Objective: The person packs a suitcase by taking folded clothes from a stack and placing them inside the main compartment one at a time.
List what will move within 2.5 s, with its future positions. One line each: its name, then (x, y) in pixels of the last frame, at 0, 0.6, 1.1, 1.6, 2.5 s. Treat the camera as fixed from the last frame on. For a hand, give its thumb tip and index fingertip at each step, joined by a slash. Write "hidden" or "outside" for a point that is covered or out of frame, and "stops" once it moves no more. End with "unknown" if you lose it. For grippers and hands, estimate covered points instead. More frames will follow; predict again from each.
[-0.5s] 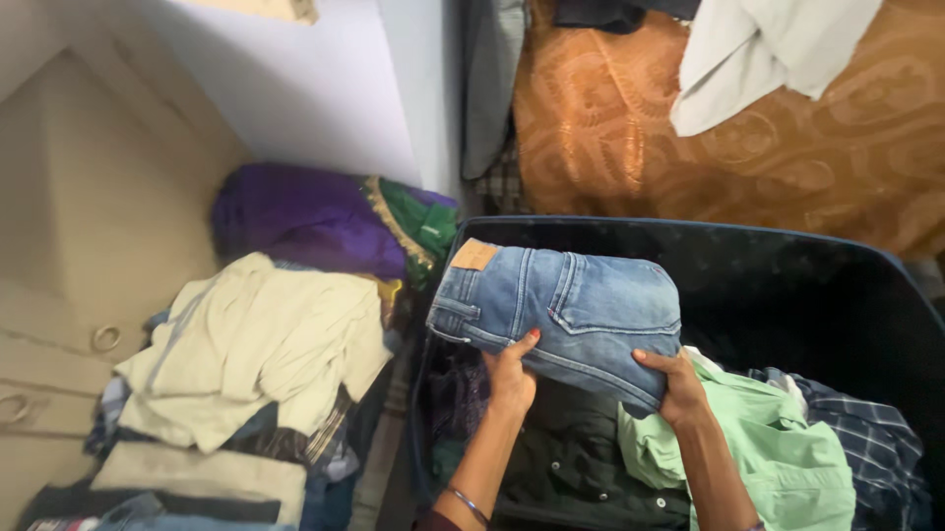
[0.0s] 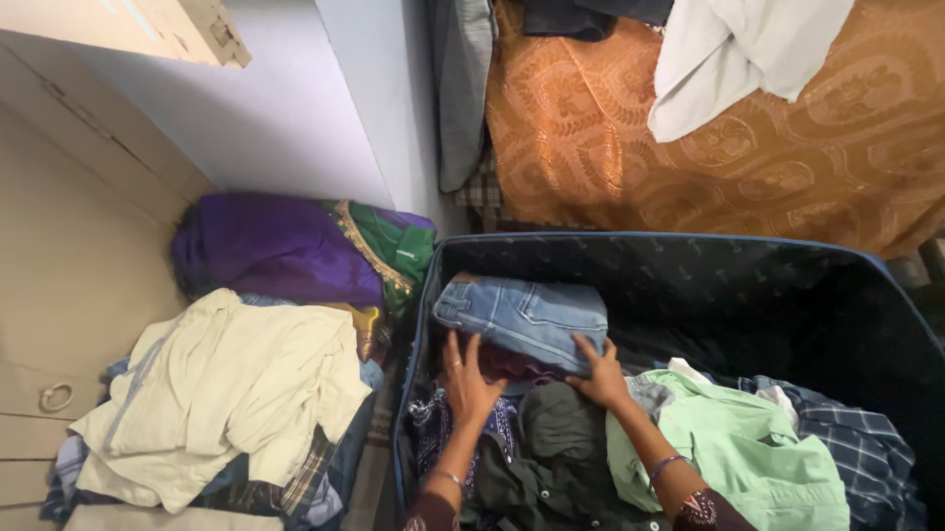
folded blue jeans with tan waist patch: (521, 319) (522, 327) (517, 324) (488, 326) (488, 326)
left hand: (502, 377)/(464, 332) (501, 400)/(498, 330) (498, 397)/(491, 341) (333, 451)/(320, 432) outside
right hand: (567, 379)/(578, 331) (566, 390)/(566, 347) (574, 381)/(564, 339) (354, 428)/(336, 400) outside

